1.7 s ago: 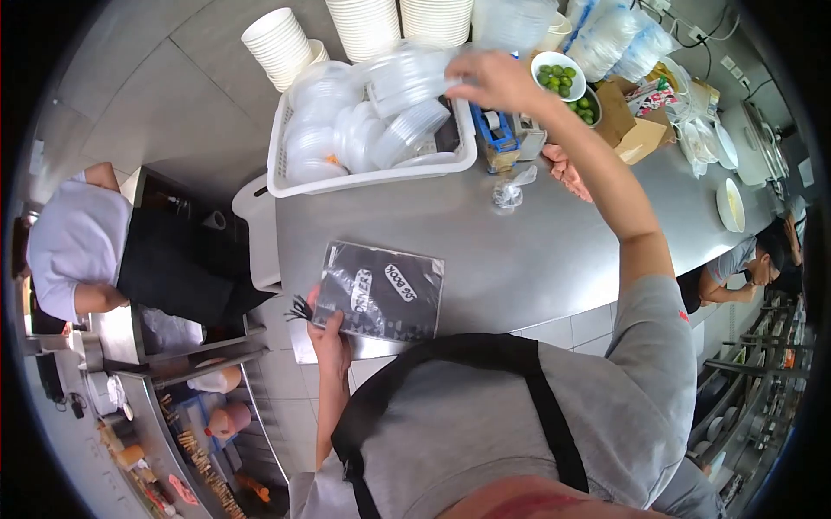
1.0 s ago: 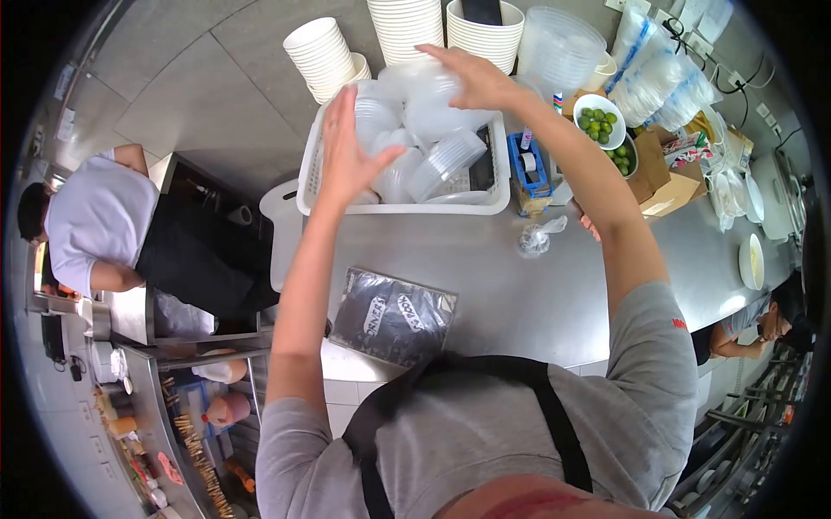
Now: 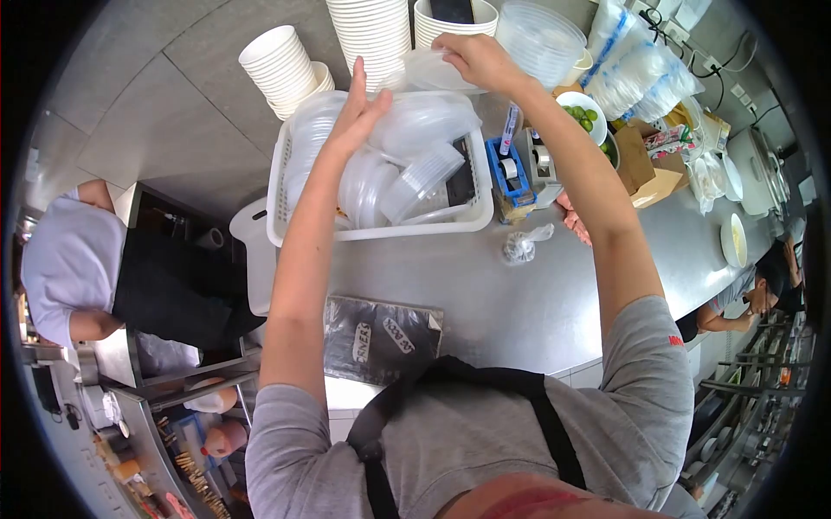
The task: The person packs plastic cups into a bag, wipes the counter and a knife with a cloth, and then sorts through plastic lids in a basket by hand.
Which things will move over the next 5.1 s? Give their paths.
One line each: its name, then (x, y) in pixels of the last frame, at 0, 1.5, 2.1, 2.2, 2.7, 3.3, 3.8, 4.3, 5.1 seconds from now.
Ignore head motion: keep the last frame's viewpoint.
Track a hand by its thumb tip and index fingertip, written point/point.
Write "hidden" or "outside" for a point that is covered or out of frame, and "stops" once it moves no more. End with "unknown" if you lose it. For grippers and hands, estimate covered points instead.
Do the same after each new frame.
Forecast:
large clear plastic lid: (422, 122) (300, 168) (374, 162) (387, 164) (446, 209) (478, 233) (559, 226) (590, 175) (525, 159)
large clear plastic lid: (435, 71) (414, 116) (442, 36) (463, 48) (534, 196) (503, 229) (562, 224) (591, 175) (524, 158)
left hand: (403, 95)/(356, 58) (271, 205)/(270, 191) (314, 182)/(317, 175) (338, 176)/(341, 171) (391, 193)/(405, 184) (446, 241)/(439, 209) (485, 264)/(436, 193) (488, 184)/(451, 148) (476, 123)/(497, 126)
right hand: (443, 53)/(435, 41) (418, 73)/(416, 72) (479, 15)/(471, 1) (509, 59)/(498, 38) (530, 241)/(523, 243) (529, 292)/(524, 296) (587, 259)/(625, 224) (619, 203)/(648, 180) (553, 211)/(557, 190)

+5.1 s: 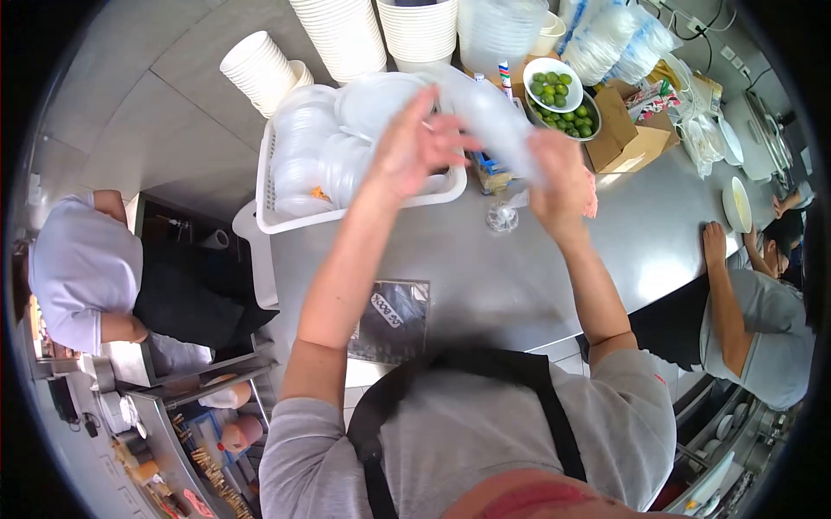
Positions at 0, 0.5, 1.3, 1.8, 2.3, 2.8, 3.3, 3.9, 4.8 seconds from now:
large clear plastic lid: (487, 123) (480, 37) (389, 102) (391, 105) (391, 105) hidden hidden hidden hidden
large clear plastic lid: (487, 123) (480, 37) (389, 99) (391, 101) (391, 101) (401, 106) (383, 101) (375, 114) (381, 110)
stack of clear plastic lids: (394, 160) (394, 160) (394, 160) (394, 160) (395, 160) (297, 136) (255, 181) (220, 230) (230, 222)
left hand: (427, 93)/(453, 95) (377, 107)/(369, 74) (357, 69)/(347, 63) (366, 64)/(358, 49) (387, 172)/(373, 133) (272, 163)/(243, 133) unknown
right hand: (518, 170)/(513, 146) (527, 66)/(538, 32) (381, 55)/(384, 55) (456, 76)/(456, 65) (492, 9)/(492, 5) (453, 92)/(452, 84) (385, 126)/(384, 110) (370, 118)/(359, 105) (384, 116)/(383, 97)

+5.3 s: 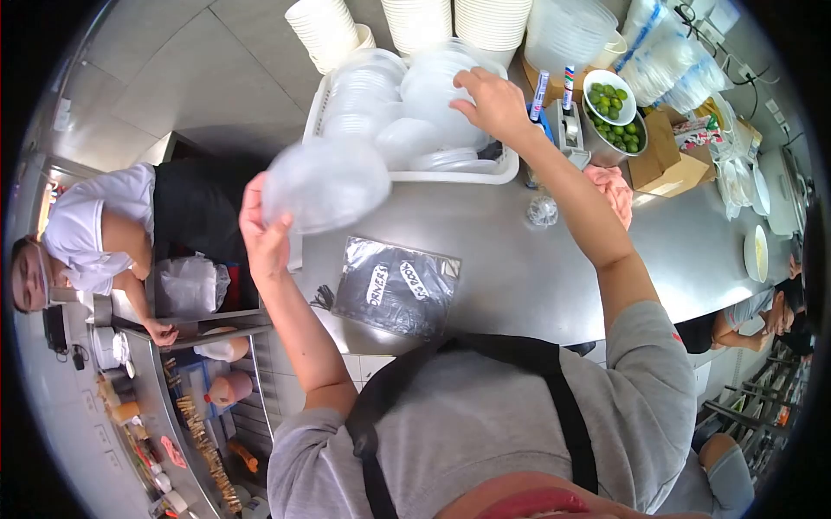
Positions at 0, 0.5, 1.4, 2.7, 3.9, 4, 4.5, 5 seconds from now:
stack of clear plastic lids: (325, 186) (378, 180) (453, 211) (419, 205) (396, 3) (383, 13) (371, 67) (366, 74)
medium clear plastic lid: hidden hidden hidden hidden hidden hidden (349, 58) (353, 41)
left hand: (290, 209)/(271, 169) (347, 188)/(338, 149) (426, 221)/(417, 187) (383, 224)/(366, 185) (346, 57)/(349, 50) (349, 67)/(353, 58) (318, 51)/(317, 43) (323, 33)/(316, 27)
right hand: (460, 94)/(459, 81) (401, 186)/(382, 133) (470, 235)/(494, 201) (439, 43)/(451, 36) (419, 10)/outside (400, 18)/outside (384, 49)/(379, 28) (389, 19)/(380, 7)

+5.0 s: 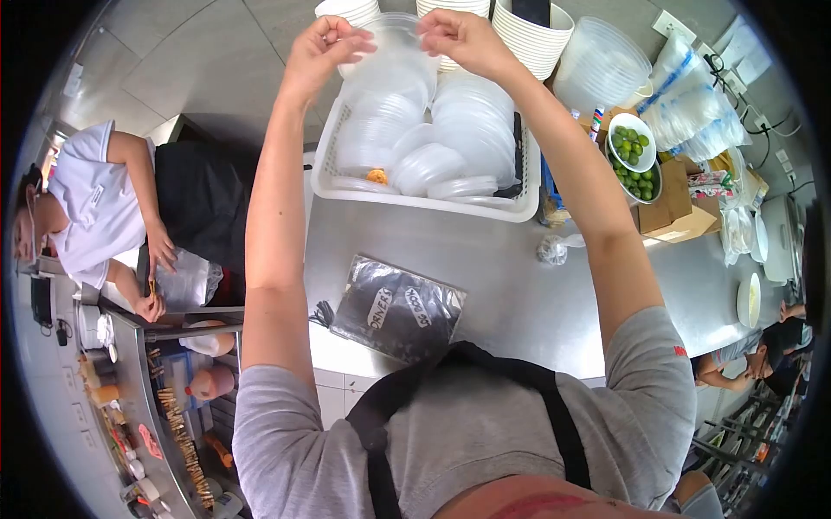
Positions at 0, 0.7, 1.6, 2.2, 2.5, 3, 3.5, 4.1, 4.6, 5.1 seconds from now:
medium clear plastic lid: (390, 52) (521, 50) (471, 117) (509, 131) (455, 180) (430, 95) (380, 86) (378, 83) (385, 91) (390, 109)
small clear plastic lid: hidden (400, 84) (405, 120) (305, 200) (327, 223) (356, 248) (343, 264) (367, 237) (359, 241) (316, 156)
left hand: (358, 38)/(352, 30) (379, 71)/(383, 58) (373, 112)/(373, 111) (287, 216)/(270, 191) (317, 249)/(304, 216) (334, 250)/(335, 243) (317, 261)/(320, 233) (363, 225)/(367, 218) (333, 221)/(337, 221) (298, 172)/(308, 164)
right hand: (431, 35)/(423, 20) (569, 48)/(563, 40) (528, 113)/(521, 101) (569, 136)/(553, 121) (509, 183)/(506, 164) (469, 108)/(473, 100) (407, 72)/(381, 57) (386, 108)/(382, 88) (365, 185)/(366, 171) (433, 102)/(427, 91)

